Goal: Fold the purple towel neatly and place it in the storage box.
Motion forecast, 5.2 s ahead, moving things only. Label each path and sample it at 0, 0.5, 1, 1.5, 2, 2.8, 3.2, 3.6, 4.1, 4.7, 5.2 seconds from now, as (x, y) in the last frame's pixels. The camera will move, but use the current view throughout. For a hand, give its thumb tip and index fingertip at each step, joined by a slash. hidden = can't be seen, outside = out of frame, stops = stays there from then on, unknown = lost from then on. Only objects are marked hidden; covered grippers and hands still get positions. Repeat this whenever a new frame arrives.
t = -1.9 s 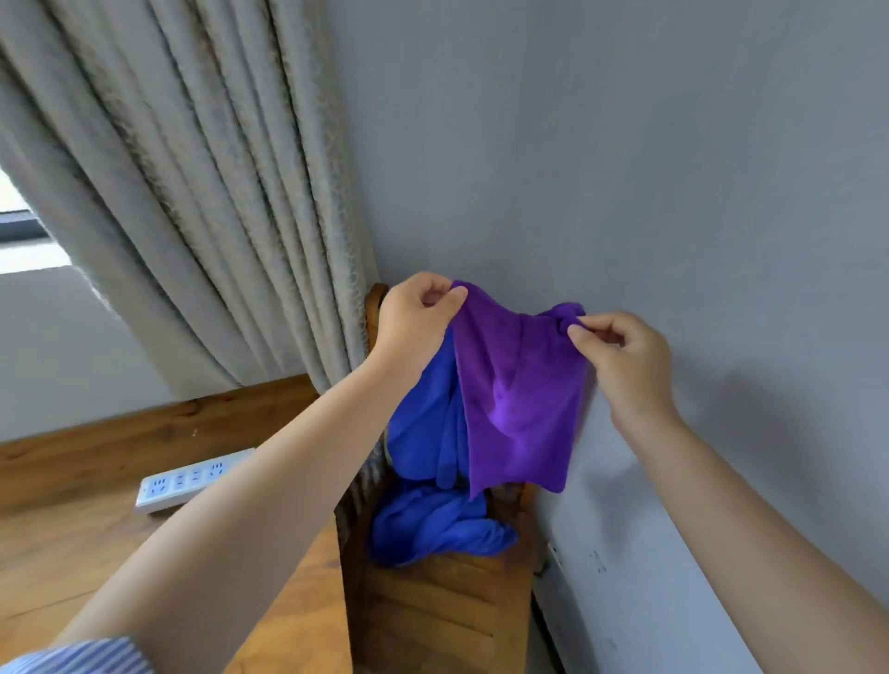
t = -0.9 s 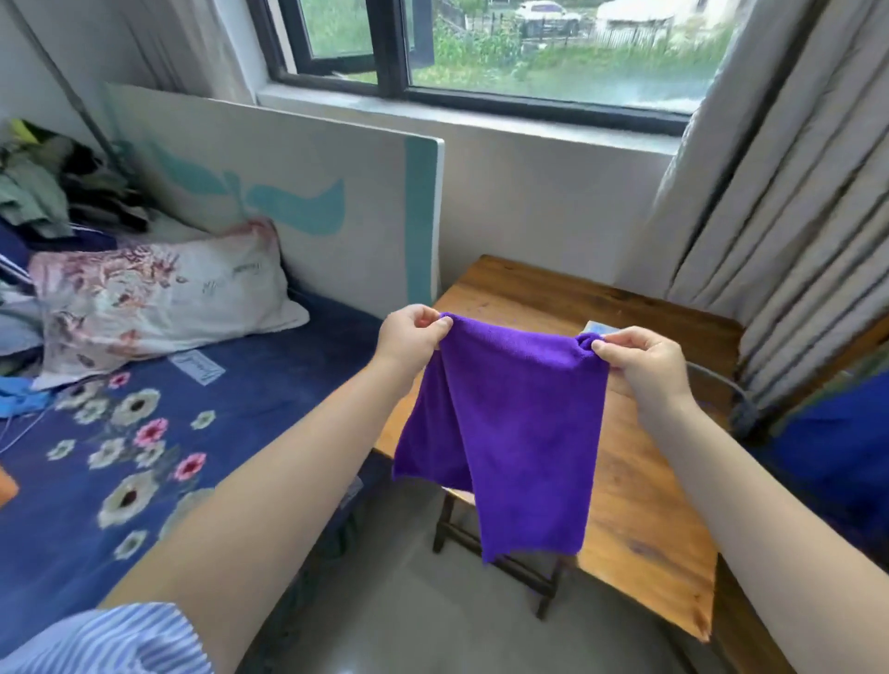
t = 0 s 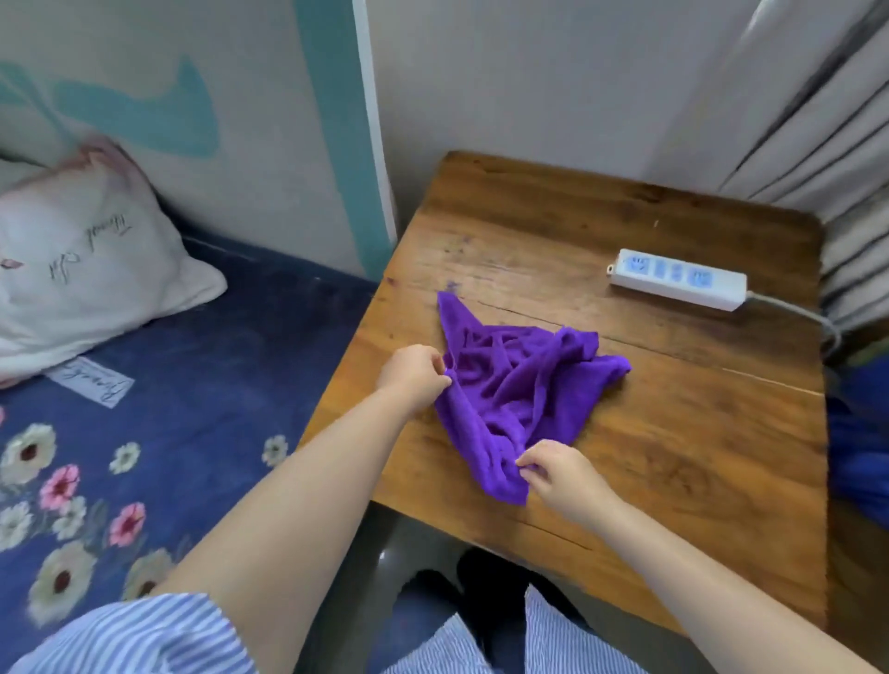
purple towel: (517, 386) (503, 399) (511, 366) (512, 369) (500, 360) (515, 194) (481, 357) (471, 406) (471, 403) (478, 405) (474, 396)
left hand: (444, 377)/(441, 380) (446, 404)/(436, 411) (414, 299)/(421, 308) (412, 333)/(417, 340) (423, 290)/(433, 296) (417, 122)/(432, 140) (385, 363)/(385, 367) (396, 385)/(388, 382) (412, 321)/(423, 321) (410, 353)/(410, 353) (384, 405)/(381, 410)
right hand: (520, 470)/(516, 468) (517, 438)/(521, 455) (627, 339)/(611, 342) (567, 402)/(573, 412) (597, 347)/(587, 343) (626, 149)/(624, 181) (567, 452)/(560, 464) (553, 434)/(566, 444) (573, 376)/(563, 376) (566, 395)/(586, 392) (514, 491)/(518, 488)

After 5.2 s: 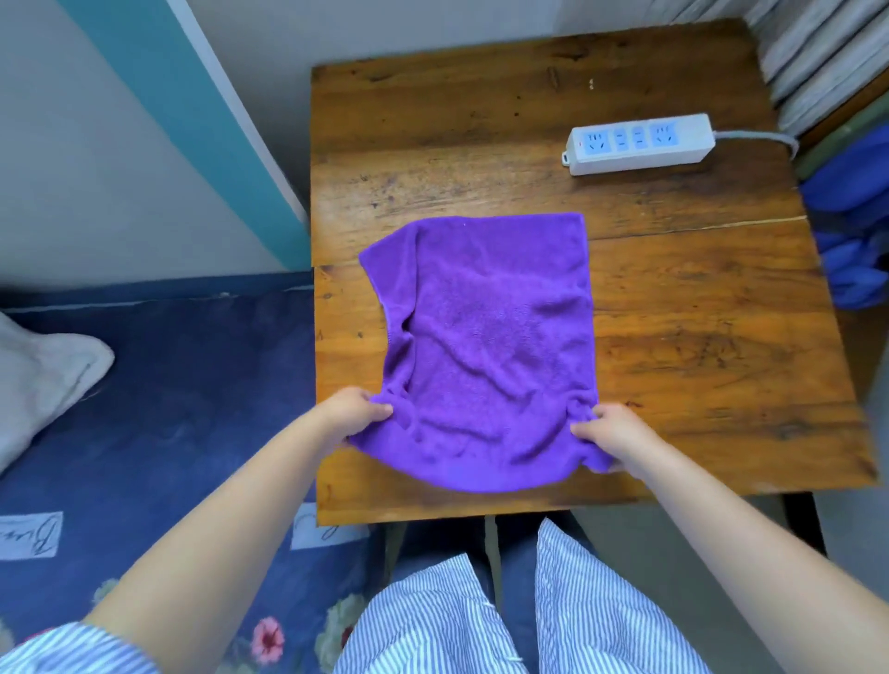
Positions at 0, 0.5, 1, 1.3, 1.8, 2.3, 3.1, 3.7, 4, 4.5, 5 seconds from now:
purple towel: (486, 353) outside (451, 280) (450, 282) (465, 320) (478, 376) (474, 379) (473, 382) (469, 393) (468, 393) (483, 391)
left hand: (392, 407)/(391, 414) outside (318, 347)/(321, 347) (370, 329)/(351, 321) (368, 373)/(364, 379) (418, 297)/(416, 281) (392, 333)/(392, 321) (377, 331)/(380, 336) (373, 289)/(386, 295) (398, 263)/(398, 266) (392, 255)/(387, 260)
right hand: (569, 432)/(572, 428) outside (594, 328)/(597, 320) (521, 331)/(541, 299) (540, 365)/(535, 366) (528, 275)/(539, 248) (576, 383)/(560, 370) (508, 364)/(502, 369) (488, 319)/(483, 320) (506, 306)/(507, 312) (609, 285)/(619, 286)

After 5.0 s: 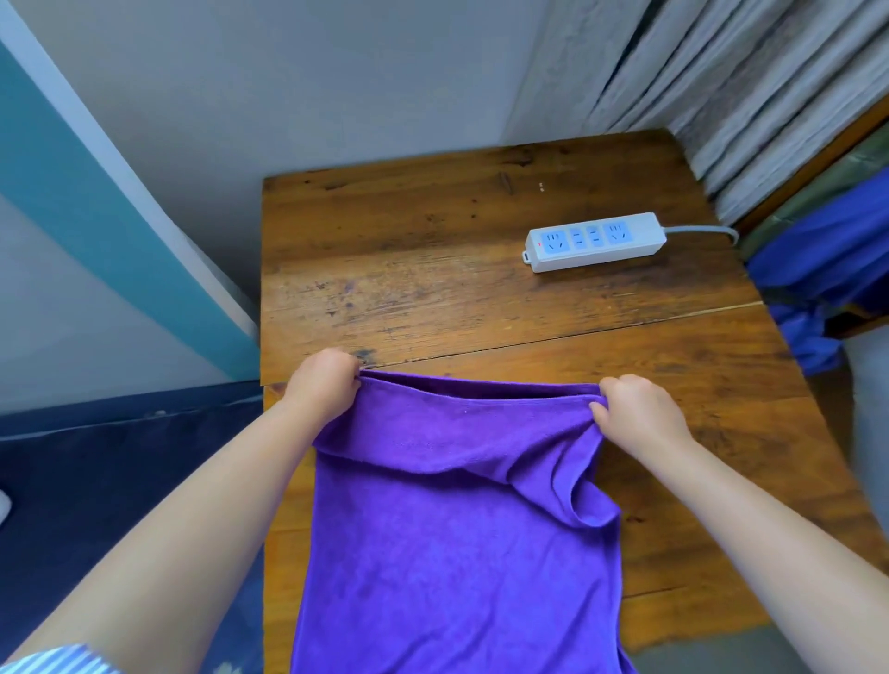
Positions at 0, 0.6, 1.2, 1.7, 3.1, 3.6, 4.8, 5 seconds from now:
purple towel: (467, 525) (465, 533) (460, 471) (435, 101) (355, 263) (366, 101) (430, 470) (430, 463)
left hand: (354, 372)/(349, 375) (347, 363)/(331, 363) (308, 295)/(287, 301) outside outside outside (329, 631)/(313, 621) (374, 477)/(370, 455)
right hand: (590, 392)/(601, 391) (604, 401)/(597, 393) (672, 356)/(648, 361) outside (659, 54)/(608, 59) outside (573, 620)/(577, 591) (476, 537)/(464, 496)

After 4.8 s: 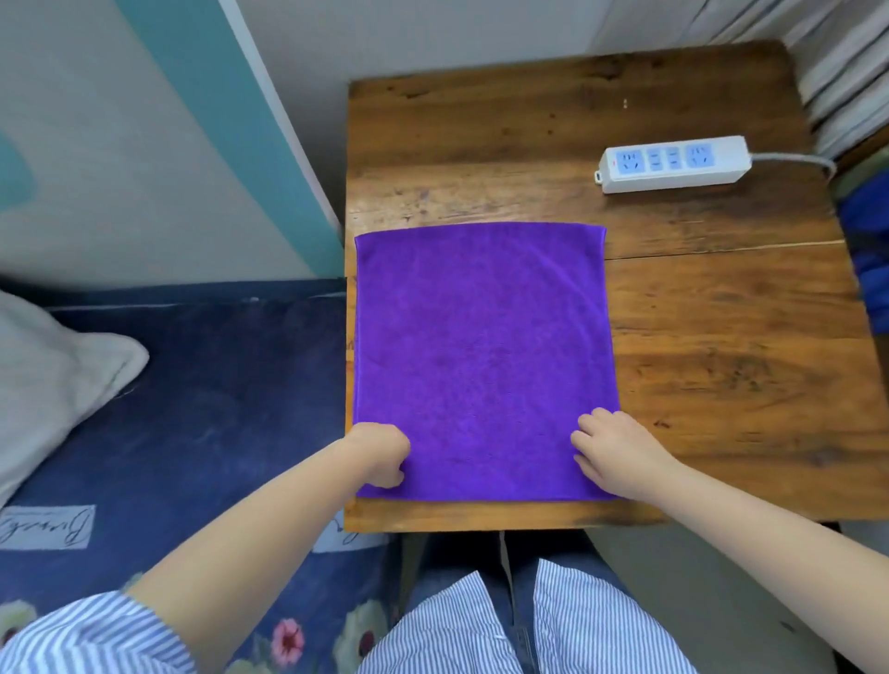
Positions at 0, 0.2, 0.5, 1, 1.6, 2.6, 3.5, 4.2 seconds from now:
purple towel: (485, 361) (485, 357) (485, 357) (485, 357) (486, 356) (497, 302) (501, 325) (503, 337)
left hand: (397, 466)/(384, 460) (438, 359)/(434, 343) (434, 326)/(420, 295) (439, 279)/(430, 247) (381, 243)/(382, 218) (381, 280)/(382, 285) (390, 370)/(390, 365) (399, 403)/(399, 383)
right hand: (594, 487)/(601, 464) (518, 417)/(512, 384) (511, 318)/(512, 283) (491, 264)/(492, 229) (586, 235)/(574, 210) (637, 254)/(626, 250) (646, 376)/(642, 361) (630, 380)/(630, 392)

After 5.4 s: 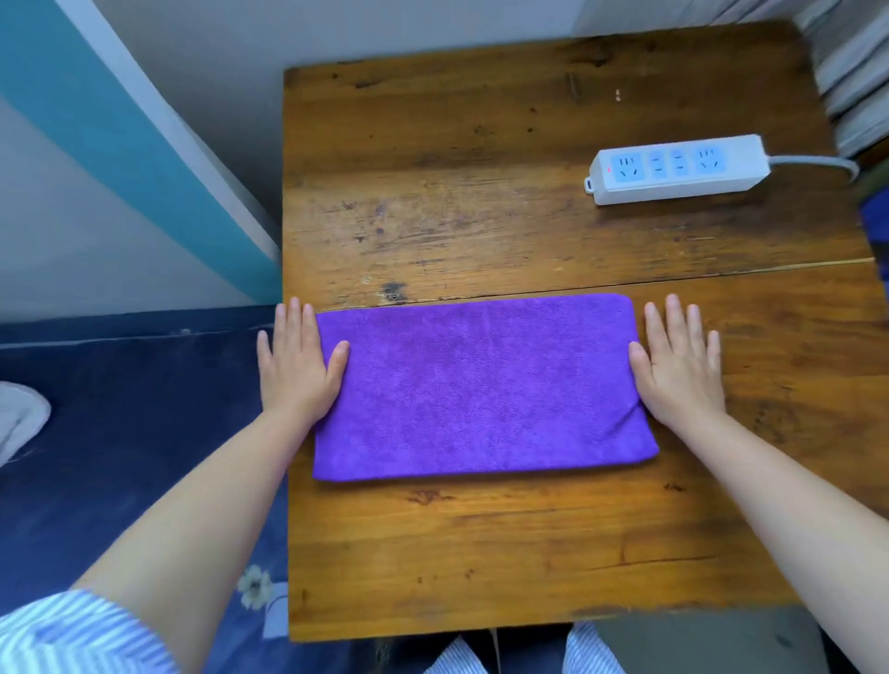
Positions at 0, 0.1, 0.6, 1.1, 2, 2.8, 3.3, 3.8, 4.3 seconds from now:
purple towel: (481, 386) (481, 386) (481, 386) (481, 386) (450, 363) (419, 379) stops
left hand: (338, 340)/(301, 302) (344, 349)/(307, 306) (441, 427)/(418, 373) (487, 411)/(460, 349) (364, 299)/(393, 320) (348, 359)/(320, 335) (406, 412)/(380, 362) (405, 412)/(380, 363) (414, 506)/(399, 459)
right hand: (629, 341)/(648, 303) (622, 362)/(637, 318) (616, 448)/(642, 408) (607, 433)/(659, 399) (461, 434)/(453, 421) (431, 470)/(422, 437) (429, 352)/(427, 303) (510, 368)/(505, 326) (527, 455)/(485, 442)

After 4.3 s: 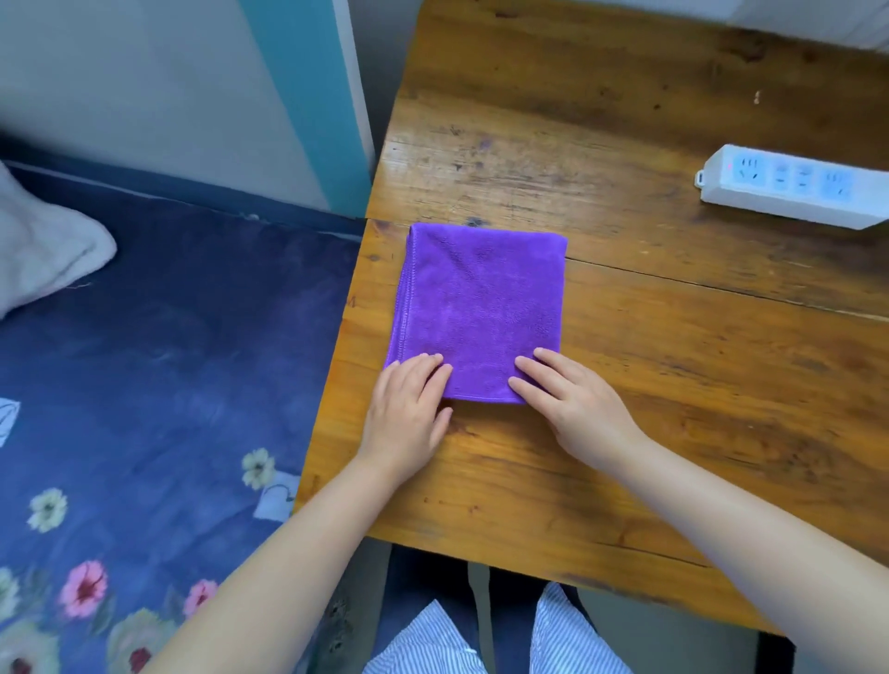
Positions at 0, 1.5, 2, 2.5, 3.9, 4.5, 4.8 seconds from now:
purple towel: (481, 314) hidden hidden hidden outside outside outside

